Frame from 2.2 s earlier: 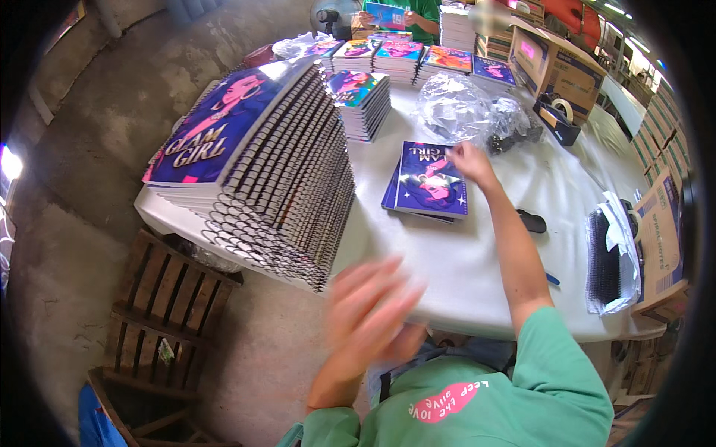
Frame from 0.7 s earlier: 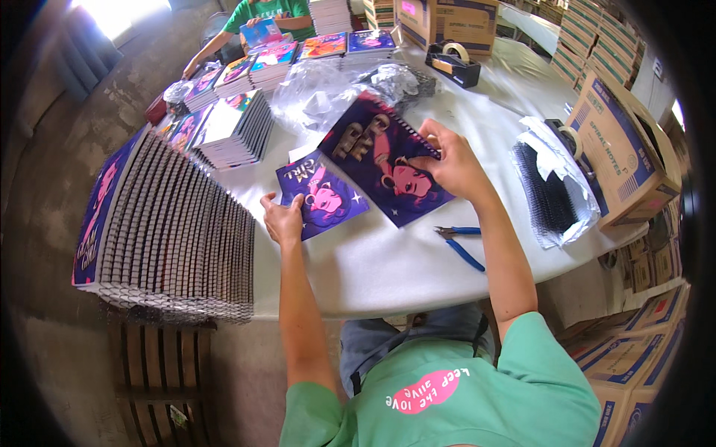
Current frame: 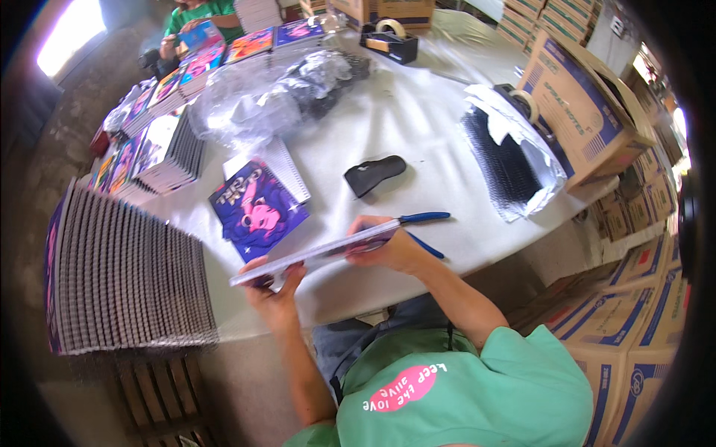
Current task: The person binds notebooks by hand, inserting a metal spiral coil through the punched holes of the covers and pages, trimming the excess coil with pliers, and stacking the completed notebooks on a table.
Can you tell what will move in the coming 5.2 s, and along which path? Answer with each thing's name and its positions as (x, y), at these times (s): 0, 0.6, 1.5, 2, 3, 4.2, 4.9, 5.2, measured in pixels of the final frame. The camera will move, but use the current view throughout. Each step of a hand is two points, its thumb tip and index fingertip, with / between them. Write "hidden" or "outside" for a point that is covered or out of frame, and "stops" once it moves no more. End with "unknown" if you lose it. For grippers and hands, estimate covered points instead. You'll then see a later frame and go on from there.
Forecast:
purple Glam Girl notebook: (317, 254) (323, 267) (311, 277) (321, 272) (337, 278) (332, 273) (359, 261) (355, 260)
black rubber pad: (374, 174) (374, 174) (374, 174) (374, 174) (374, 174) (456, 219) (334, 256) (310, 205)
black metal spiral coil: hidden hidden (395, 233) (419, 239) (429, 236) (419, 244) (395, 235) (361, 240)
left hand: (306, 271)/(264, 256) (335, 255)/(322, 256) (357, 265)/(350, 248) (363, 263)/(337, 243) (373, 262)/(333, 276) (377, 264)/(323, 265) (341, 268)/(283, 265) (332, 268)/(259, 265)
right hand: (351, 263)/(352, 246) (455, 148)/(461, 131) (409, 230)/(391, 227) (406, 261)/(385, 241) (423, 248)/(401, 233) (397, 235)/(388, 240) (336, 229)/(314, 229) (321, 231)/(297, 228)

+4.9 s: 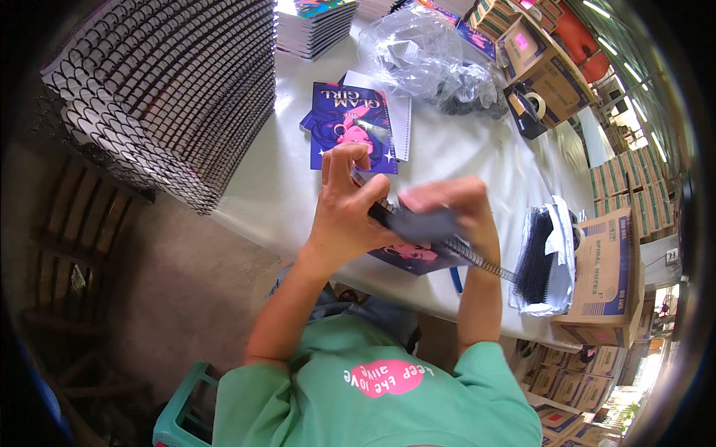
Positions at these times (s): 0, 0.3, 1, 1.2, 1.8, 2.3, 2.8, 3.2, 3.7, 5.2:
purple Glam Girl notebook: (412, 244) (409, 240) (396, 226) (408, 186) (411, 177) (395, 186) outside hidden outside outside
purple Glam Girl notebook: (352, 126) (352, 126) (352, 126) (352, 126) (352, 126) (352, 126) (352, 126) (352, 126) (352, 126) (417, 154)
black rubber pad: (423, 225) (442, 172) (466, 176) stops
blue-handled cutting pliers: (455, 278) (455, 278) (455, 278) (462, 256) (448, 262) (462, 246) stops
black metal spiral coil: (459, 248) (428, 229) (408, 200) (413, 171) (412, 165) (399, 145) hidden outside outside hidden
left hand: (415, 238)/(376, 195) (407, 233)/(351, 176) (364, 189)/(353, 181) (381, 200)/(374, 175) (379, 209)/(393, 182) (330, 165)/(292, 125) unknown
right hand: (440, 207)/(434, 191) (428, 197)/(420, 179) (460, 242)/(484, 217) (454, 268)/(474, 248) (407, 276)/(413, 230) (442, 254)/(459, 231) outside unknown

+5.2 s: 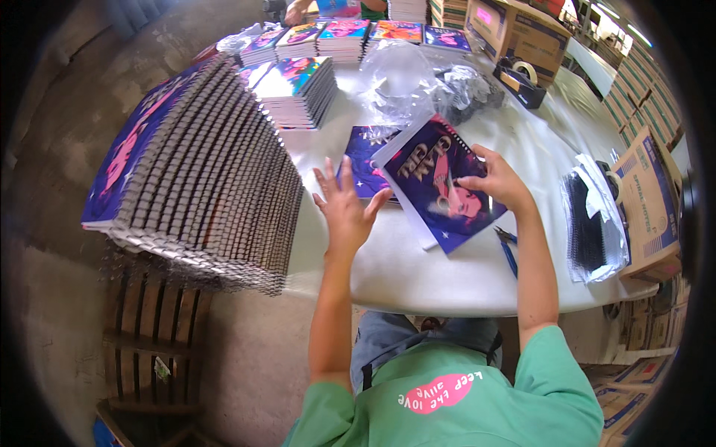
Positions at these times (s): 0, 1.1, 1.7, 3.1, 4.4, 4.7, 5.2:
purple Glam Girl notebook: (441, 182) (415, 245) (425, 238) (431, 238) (429, 245) (429, 244) (459, 258)
black rubber pad: (492, 180) (492, 180) (492, 180) (492, 180) (536, 273) (471, 224) (509, 227)
black metal spiral coil: hidden hidden hidden (518, 248) (492, 255) (517, 260) (490, 248)
left hand: (391, 195)/(347, 161) (466, 240)/(451, 225) (473, 244)/(469, 237) (481, 246)/(477, 220) (486, 255)/(449, 242) (487, 261)/(452, 207) (459, 257)/(414, 233)
right hand: (461, 182)/(460, 165) (458, 265)/(456, 247) (569, 204)/(570, 194) (514, 256)/(503, 237) (516, 238)/(505, 240) (494, 229)/(484, 216) (483, 232)/(471, 225)

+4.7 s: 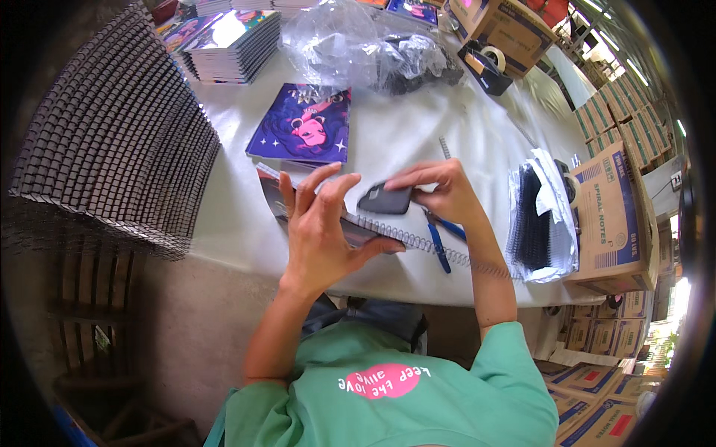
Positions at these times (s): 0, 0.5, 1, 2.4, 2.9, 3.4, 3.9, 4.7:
purple Glam Girl notebook: (330, 218) (368, 236) (354, 236) (336, 180) (323, 183) (280, 164) hidden (60, 81)
black rubber pad: (386, 199) (431, 208) (354, 208) (332, 142) stops
blue-handled cutting pliers: (440, 234) (440, 234) (440, 234) (357, 254) (352, 273) (414, 248) stops
black metal spiral coil: (436, 248) (403, 229) (385, 235) (341, 178) (348, 174) (243, 94) hidden hidden
left hand: (400, 244)/(357, 177) (367, 236)/(313, 204) (352, 230)/(277, 186) (315, 212)/(298, 217) (319, 216)/(299, 221) (148, 209)/(149, 195) unknown
right hand: (414, 208)/(400, 191) (396, 210)/(378, 201) (376, 190)/(348, 180) (356, 280)/(342, 245) (366, 282)/(349, 256) (428, 151)/(448, 98) unknown

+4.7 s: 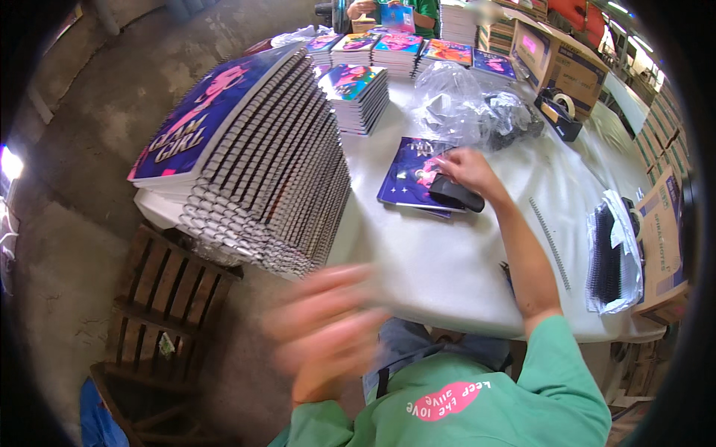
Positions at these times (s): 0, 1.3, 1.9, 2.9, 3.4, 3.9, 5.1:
purple Glam Girl notebook: (418, 174) (442, 230) (456, 263) (463, 265) (461, 265) (459, 263) (455, 266)
black rubber pad: (455, 193) (538, 205) (538, 205) (538, 205) (538, 205) (508, 218) (487, 253)
black metal spiral coil: (550, 242) (550, 242) (550, 242) (521, 274) (534, 283) (536, 283) (524, 284)
left hand: (355, 294)/(334, 262) (364, 247)/(362, 244) (474, 262)/(457, 244) (492, 278)/(495, 259) (485, 277)/(474, 246) (495, 283)/(467, 274) (506, 287)/(471, 236)
right hand: (437, 159)/(444, 164) (476, 246)/(488, 180) (462, 290)/(468, 266) (523, 275)/(517, 267) (525, 284)/(522, 255) (527, 219)/(506, 200) (503, 249)/(487, 242)

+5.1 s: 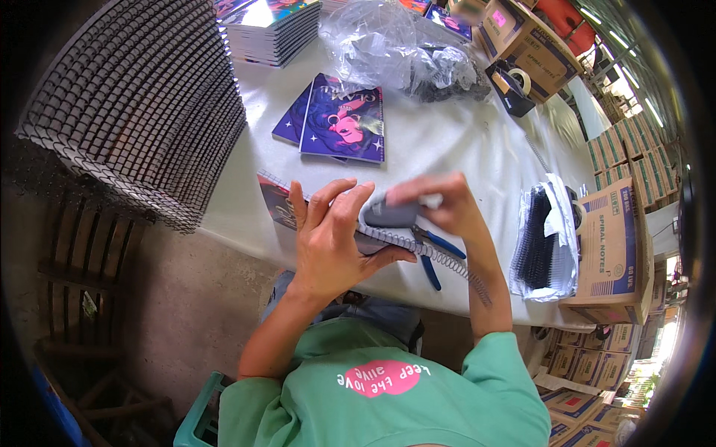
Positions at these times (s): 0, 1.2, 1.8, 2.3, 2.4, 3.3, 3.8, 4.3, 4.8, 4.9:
purple Glam Girl notebook: (333, 223) (369, 233) (363, 237) (354, 218) (357, 188) (347, 161) (374, 159) hidden (73, 38) (73, 38)
black rubber pad: (392, 211) (387, 213) (308, 167) (430, 177) stops
blue-handled cutting pliers: (434, 253) (434, 253) (434, 253) (434, 253) (425, 247) (347, 273) (395, 292) (437, 308) hidden hidden
black metal spiral coil: (436, 255) (404, 225) (377, 221) (358, 190) (369, 165) (349, 155) (365, 106) hidden (118, 8) (118, 8)
left hand: (412, 256)/(368, 186) (342, 223)/(290, 179) (326, 216)/(281, 183) (294, 185)/(289, 199) (307, 189)/(299, 182) (313, 209)/(314, 187) (176, 209)/(200, 173) unknown
right hand: (415, 208)/(395, 197) (379, 208)/(363, 200) (338, 178)/(314, 158) (440, 227)/(459, 195) (429, 259)/(447, 232) (364, 270)/(344, 236) (469, 195)/(466, 148) unknown

